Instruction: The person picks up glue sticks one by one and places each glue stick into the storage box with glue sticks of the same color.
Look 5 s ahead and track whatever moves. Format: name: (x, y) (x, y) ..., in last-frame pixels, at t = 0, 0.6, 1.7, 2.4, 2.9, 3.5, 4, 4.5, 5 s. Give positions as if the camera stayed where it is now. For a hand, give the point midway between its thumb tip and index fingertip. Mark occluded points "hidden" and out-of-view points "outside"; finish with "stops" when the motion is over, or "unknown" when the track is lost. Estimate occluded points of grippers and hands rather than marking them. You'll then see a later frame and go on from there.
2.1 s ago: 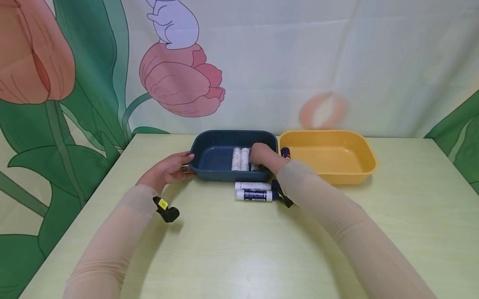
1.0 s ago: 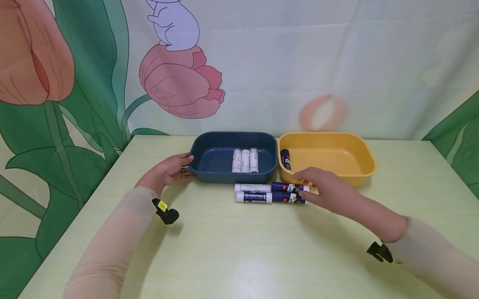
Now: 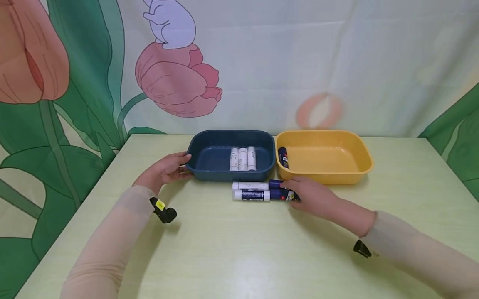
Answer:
dark blue glue stick: (284, 195) (283, 195) (294, 193) (308, 166) (309, 140) (297, 149) (294, 157) stops
right hand: (275, 190) (276, 190) (286, 192) (294, 165) (293, 142) (284, 151) (282, 159) (280, 162) (282, 159)

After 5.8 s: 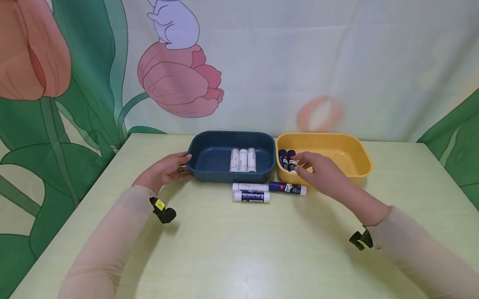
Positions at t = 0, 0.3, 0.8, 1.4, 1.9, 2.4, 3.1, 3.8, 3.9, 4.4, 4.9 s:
dark blue glue stick: (287, 189) (287, 189) (283, 188) (281, 188) (295, 189) (316, 175) (324, 142) (306, 151) (305, 154) (302, 160) (302, 160)
right hand: (282, 164) (276, 183) (276, 185) (277, 184) (285, 190) (300, 170) (306, 143) (291, 153) (290, 155) (289, 162) (289, 162)

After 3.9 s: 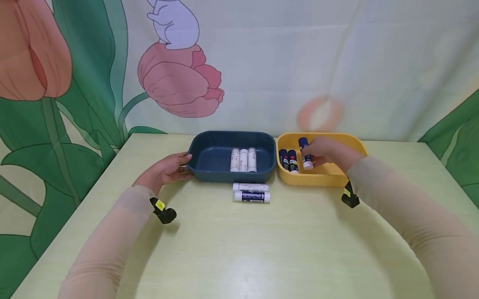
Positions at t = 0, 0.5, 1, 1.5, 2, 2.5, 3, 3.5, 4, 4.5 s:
blue glue stick with white cap: (251, 197) (251, 197) (251, 197) (251, 197) (251, 197) (245, 196) (245, 196) (252, 199) (280, 199) (309, 192)
right hand: (290, 155) (290, 162) (289, 162) (271, 164) (246, 193) (243, 191) (245, 191) (250, 194) (274, 196) (296, 191)

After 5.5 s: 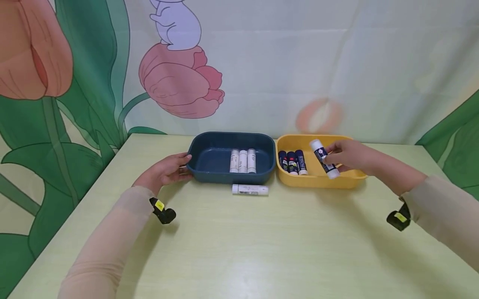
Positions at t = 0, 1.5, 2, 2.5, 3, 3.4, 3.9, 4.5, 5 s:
blue glue stick with white cap: (324, 159) (311, 160) stops
right hand: (308, 158) (296, 161) (297, 163) (297, 151) (277, 159) (254, 185) (244, 186) stops

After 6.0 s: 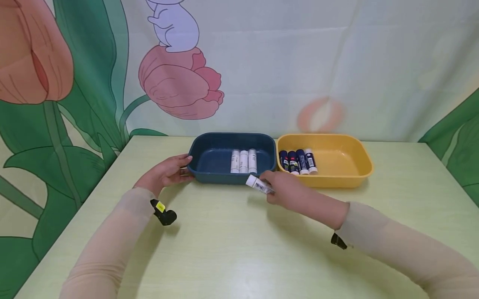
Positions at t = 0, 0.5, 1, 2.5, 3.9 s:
white glue stick: (260, 185) (270, 169) (267, 149) (258, 152) (255, 162)
right hand: (256, 185) (260, 166) (257, 147) (251, 151) (249, 160)

